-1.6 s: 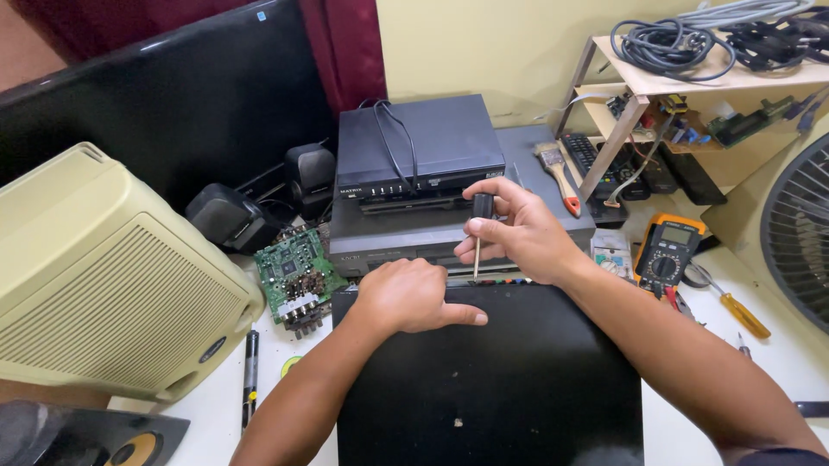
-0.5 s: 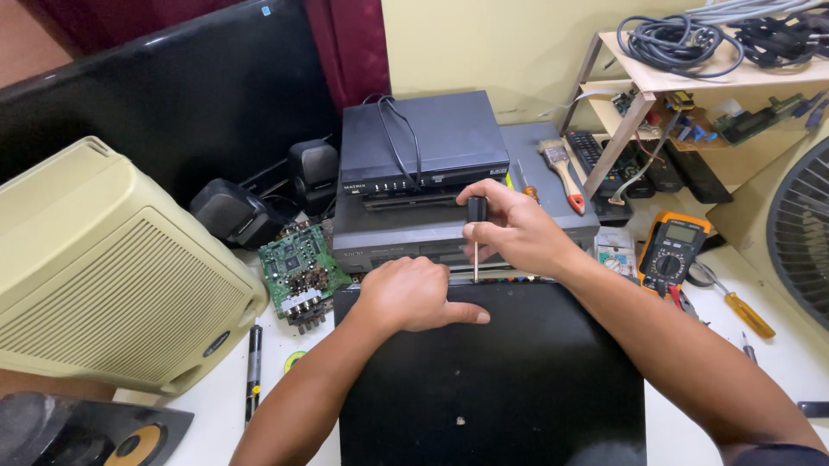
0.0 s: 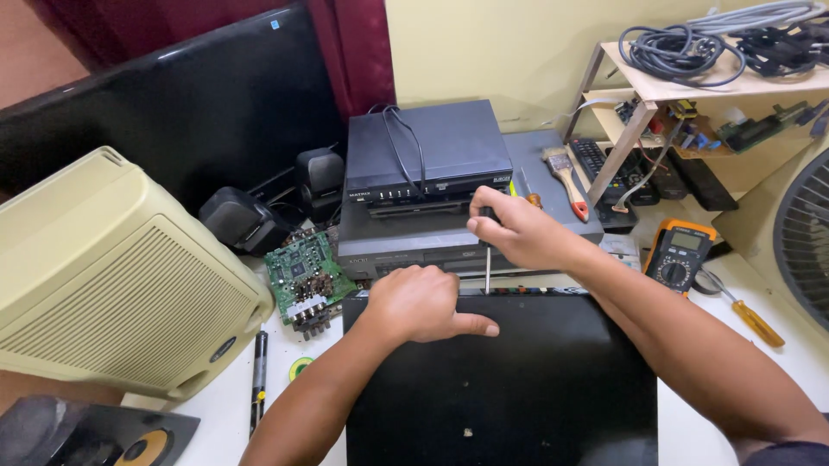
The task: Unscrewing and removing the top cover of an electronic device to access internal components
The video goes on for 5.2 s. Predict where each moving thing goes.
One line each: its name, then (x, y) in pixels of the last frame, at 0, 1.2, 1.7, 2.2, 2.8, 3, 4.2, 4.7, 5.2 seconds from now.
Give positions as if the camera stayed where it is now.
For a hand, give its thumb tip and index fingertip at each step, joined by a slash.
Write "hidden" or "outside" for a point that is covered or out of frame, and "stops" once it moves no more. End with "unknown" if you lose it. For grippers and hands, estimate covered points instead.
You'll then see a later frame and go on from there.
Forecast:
right hand: (477, 220)/(478, 219) (467, 225)/(475, 216) (473, 244)/(465, 213) (479, 222)/(465, 210) (476, 232)/(451, 210) (465, 232)/(455, 207) (469, 229)/(466, 202) (477, 244)/(473, 215) (471, 293)/(469, 300)

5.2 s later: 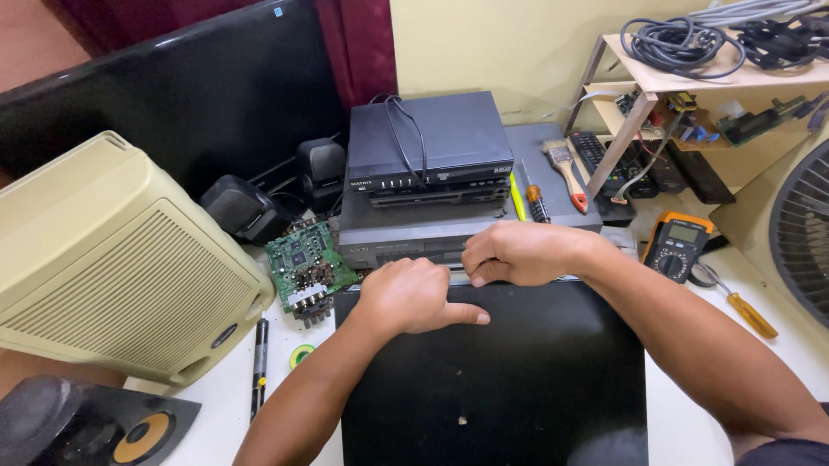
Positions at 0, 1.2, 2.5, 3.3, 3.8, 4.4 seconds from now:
DVD player chassis: (492, 381) (494, 381) (494, 378) (490, 367) (487, 361) outside
left hand: (485, 317)/(428, 302) (485, 318)/(431, 302) (486, 319)/(433, 301) (480, 296)/(433, 296) (463, 307)/(440, 288) (378, 373)/(362, 335)
right hand: (471, 280)/(469, 287) (481, 280)/(479, 280) (486, 276)/(476, 283) (516, 216)/(507, 214) (564, 271)/(572, 266) (587, 349)/(577, 345)

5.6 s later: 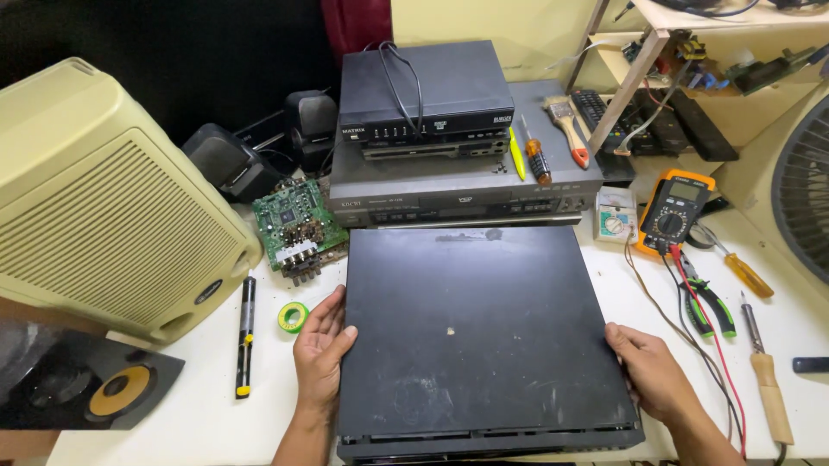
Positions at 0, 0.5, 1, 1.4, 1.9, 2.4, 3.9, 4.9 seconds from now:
black-handled screwdriver: hidden (630, 363) (651, 353) (703, 323) hidden hidden hidden hidden
black metal top cover: (477, 324) (480, 319) (501, 311) (520, 255) (479, 90) (451, 94) stops
left hand: (353, 330)/(336, 294) (354, 321)/(333, 281) (385, 314)/(356, 238) (358, 256)/(335, 181) (266, 109)/(255, 25) (327, 109)/(310, 78) (324, 105)/(290, 63) outside
right hand: (610, 324)/(596, 345) (621, 317)/(599, 312) (649, 307)/(617, 322) (686, 283)/(661, 260) (736, 58)/(717, 12) (588, 123)/(587, 103) (585, 145)/(598, 136) (577, 257)/(573, 267)

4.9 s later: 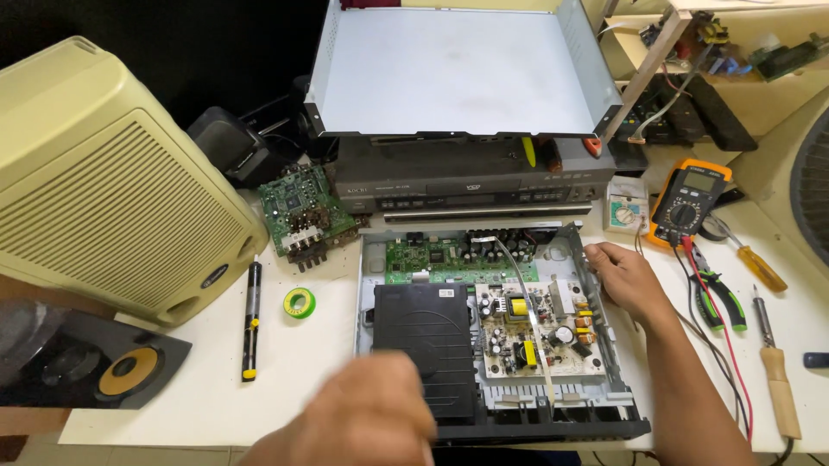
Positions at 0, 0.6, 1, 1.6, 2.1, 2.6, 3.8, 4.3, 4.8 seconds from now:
left hand: outside/(420, 459) (352, 323)/(348, 296) (359, 313)/(356, 287) (405, 269)/(404, 243) (426, 266)/(431, 253) stops
right hand: (589, 245)/(584, 256) (581, 261)/(581, 251) (583, 248)/(586, 235) (528, 276)/(514, 263) (546, 245)/(539, 242) (571, 244)/(562, 226) (570, 240)/(581, 231) stops

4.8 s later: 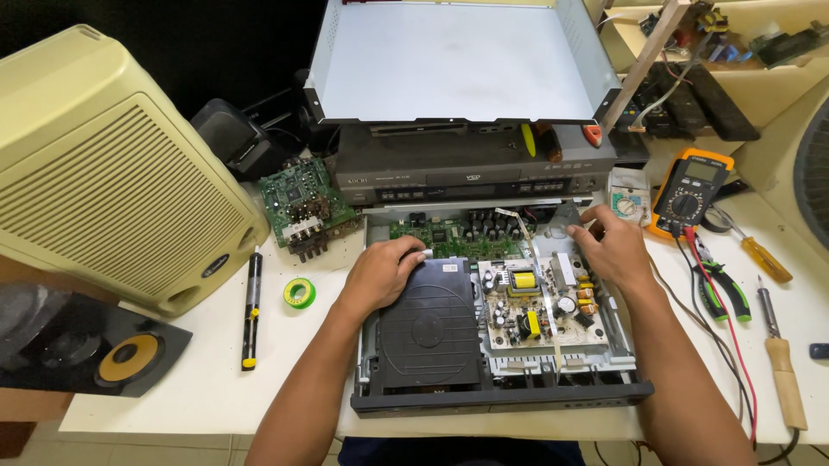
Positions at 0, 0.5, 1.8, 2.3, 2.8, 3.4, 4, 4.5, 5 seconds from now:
DVD player chassis: (490, 307) (488, 307) (489, 306) (477, 310) (484, 261) (519, 235) (505, 338) (495, 322) (491, 310)
left hand: (421, 254)/(426, 248) (426, 227)/(418, 218) (451, 194)/(463, 190) (508, 215)/(456, 174) (467, 150)/(417, 166) (362, 311)/(379, 281) unknown
right hand: (570, 233)/(580, 224) (585, 318)/(594, 296) (570, 411)/(533, 407) (572, 401)/(571, 411) (612, 361)/(619, 346) (571, 78)/(552, 66) (401, 189)/(403, 195) (407, 214)/(426, 222) (462, 230)/(456, 202)

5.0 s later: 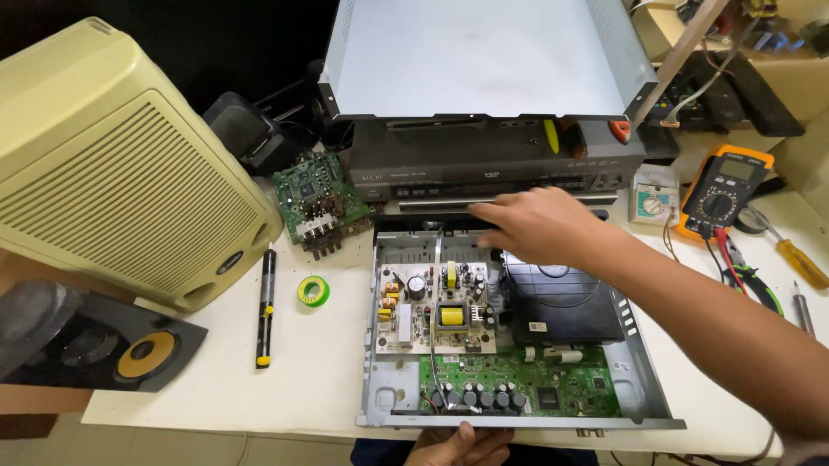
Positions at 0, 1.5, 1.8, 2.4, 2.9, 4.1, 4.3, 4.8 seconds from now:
black-handled screwdriver: hidden hidden hidden (690, 243) (647, 224) (622, 221) stops
left hand: (468, 415)/(501, 432) (401, 412)/(392, 370) (417, 426)/(361, 335) (398, 388)/(380, 296) (509, 341)/(513, 290) (471, 277)/(469, 257) (459, 262)/(458, 249) (453, 252)/(454, 244)
right hand: (477, 240)/(471, 209) (620, 284)/(622, 287) (615, 288)/(610, 282) (666, 246)/(661, 220) (626, 214)/(644, 205) (612, 227)/(617, 203) (618, 224)/(612, 200) (606, 226)/(604, 199)

